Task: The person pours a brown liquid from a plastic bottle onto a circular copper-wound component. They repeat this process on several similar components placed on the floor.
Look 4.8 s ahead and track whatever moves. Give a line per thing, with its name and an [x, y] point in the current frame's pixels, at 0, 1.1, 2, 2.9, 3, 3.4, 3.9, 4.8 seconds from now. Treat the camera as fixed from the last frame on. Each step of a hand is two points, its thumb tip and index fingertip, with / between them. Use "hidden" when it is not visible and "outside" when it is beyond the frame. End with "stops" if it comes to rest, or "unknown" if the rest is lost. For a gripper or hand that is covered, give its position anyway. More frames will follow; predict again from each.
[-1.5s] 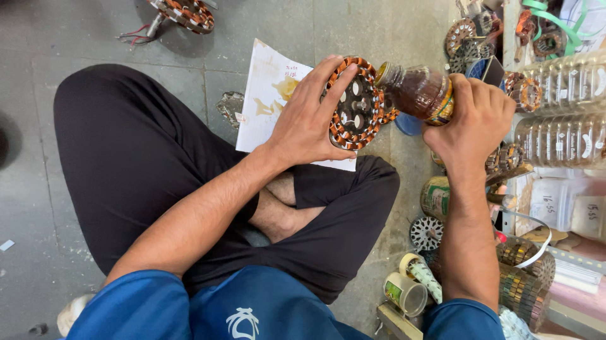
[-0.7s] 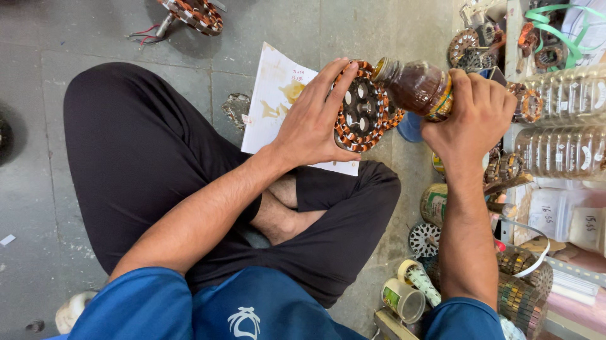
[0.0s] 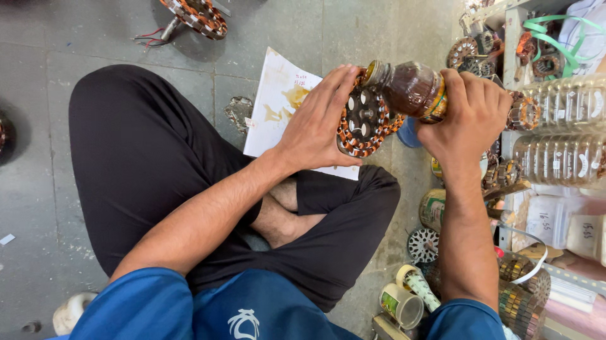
plastic bottle of brown liquid: [414, 90] [405, 104] [401, 118] [401, 135] [405, 137] [408, 144] [417, 148] [409, 155]
right hand: [438, 111]/[443, 83] [426, 118]/[434, 90] [424, 134]/[433, 103] [424, 151]/[431, 118] [425, 155]/[433, 122] [431, 161]/[437, 129] [435, 168]/[442, 136] [431, 169]/[438, 141]

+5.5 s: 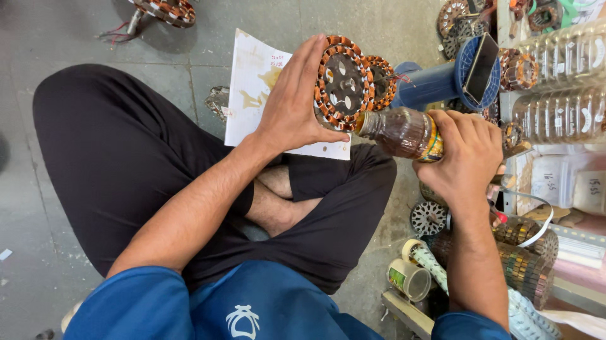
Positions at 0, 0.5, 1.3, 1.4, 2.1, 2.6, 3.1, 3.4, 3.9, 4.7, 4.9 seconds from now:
plastic bottle of brown liquid: [407, 133] [404, 135] [423, 118] [420, 119] [425, 104] [423, 94] [418, 76] [421, 73] [411, 59] [398, 47] [396, 50]
right hand: [426, 149]/[434, 117] [425, 146]/[434, 117] [441, 138]/[447, 108] [442, 136]/[447, 107] [444, 127]/[451, 97] [441, 117]/[450, 82] [440, 100]/[448, 64] [443, 97]/[450, 61] [439, 83]/[445, 46] [431, 68]/[433, 35] [430, 69]/[434, 34]

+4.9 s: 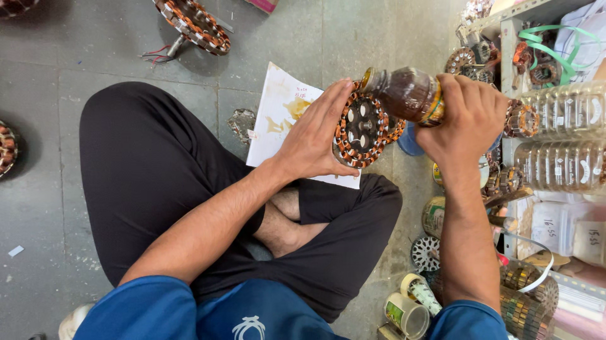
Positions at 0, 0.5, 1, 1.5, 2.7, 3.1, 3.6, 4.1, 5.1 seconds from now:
plastic bottle of brown liquid: [411, 94] [403, 100] [397, 105] [395, 106] [392, 141] [398, 147] [400, 155] [404, 164] [409, 167]
copper-wound stator with dark core: [360, 124] [358, 126] [353, 128] [351, 127] [354, 125] [356, 125] [356, 122] [365, 122] [400, 132]
left hand: [355, 176]/[347, 83] [355, 176]/[342, 79] [355, 174]/[337, 76] [355, 175]/[338, 75] [355, 174]/[341, 79] [356, 173]/[340, 77] [356, 172]/[341, 78] stops
right hand: [441, 114]/[446, 84] [428, 112]/[435, 84] [422, 120]/[429, 90] [419, 121]/[427, 92] [415, 152]/[419, 124] [414, 161]/[422, 132] [420, 172]/[427, 142] [423, 181]/[430, 153] [388, 171]/[408, 158]

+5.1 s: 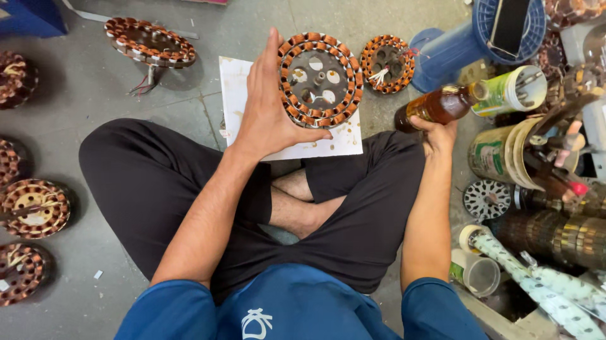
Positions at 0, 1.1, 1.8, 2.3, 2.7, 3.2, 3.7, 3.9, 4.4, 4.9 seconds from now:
copper-wound stator with dark core: [318, 80] [322, 76] [314, 67] outside outside outside [268, 7] stops
copper-wound stator with brassy core: [387, 64] [387, 64] [387, 64] [387, 64] [387, 64] [403, 48] outside [352, 40] [324, 126] [335, 84]
left hand: [328, 137]/[270, 34] [330, 135]/[273, 35] [328, 117]/[259, 14] outside outside [284, 9]/outside [316, 22]/outside [331, 60]/outside [244, 136]/[333, 27] [280, 136]/[313, 11]
right hand: [413, 118]/[437, 96] [358, 240]/[396, 205] [392, 80]/[390, 44] [429, 45]/[428, 19] [432, 49]/[435, 48] [428, 37]/[421, 40] [388, 52]/[398, 49] [335, 90]/[341, 80] [350, 122]/[335, 95] [358, 131]/[330, 102]

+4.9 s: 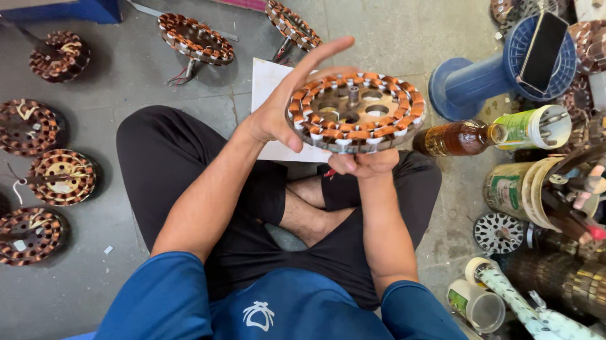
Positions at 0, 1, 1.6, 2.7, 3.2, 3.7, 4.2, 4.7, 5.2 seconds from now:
plastic bottle of brown liquid: [456, 138] [456, 138] [456, 138] [463, 129] [437, 115] [393, 133] [390, 133] [391, 135] [393, 130]
copper-wound stator with brassy core: [355, 110] [336, 96] [335, 103] [337, 100] [342, 98] [351, 101] [356, 102] stops
left hand: [294, 156]/[341, 42] [364, 145]/[319, 57] [337, 156]/[322, 49] [332, 153]/[319, 57] [334, 152]/[312, 55] [331, 153]/[315, 64] [338, 145]/[323, 66] [348, 142]/[334, 67] [345, 143]/[333, 66]
right hand: [373, 158]/[348, 127] [364, 108]/[362, 78] [359, 109]/[360, 79] [434, 133]/[460, 115] [435, 135]/[467, 98] [408, 145]/[416, 107] [404, 152]/[413, 112] [408, 157]/[416, 116] [414, 150]/[418, 110]

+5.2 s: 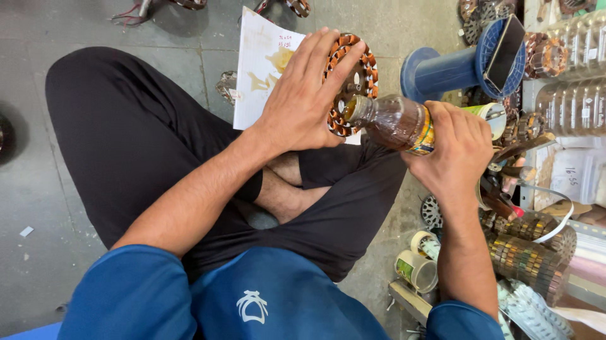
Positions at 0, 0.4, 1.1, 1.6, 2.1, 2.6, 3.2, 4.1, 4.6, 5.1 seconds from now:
plastic bottle of brown liquid: [398, 123] [397, 129] [417, 128] [418, 130] [430, 119] [437, 103] [433, 83] [419, 59] [408, 58] [397, 56]
left hand: [343, 129]/[360, 43] [344, 129]/[356, 39] [344, 131]/[356, 37] [340, 135]/[355, 38] [340, 136]/[355, 37] [338, 135]/[355, 37] [337, 139]/[353, 35] [334, 144]/[351, 31] [333, 145]/[352, 32] [334, 144]/[347, 27]
right hand: [407, 144]/[424, 106] [413, 149]/[431, 110] [420, 143]/[443, 113] [426, 140]/[449, 114] [437, 133]/[456, 107] [444, 122]/[462, 92] [445, 103]/[462, 72] [433, 78]/[453, 51] [431, 76]/[446, 44] [425, 75]/[437, 42]

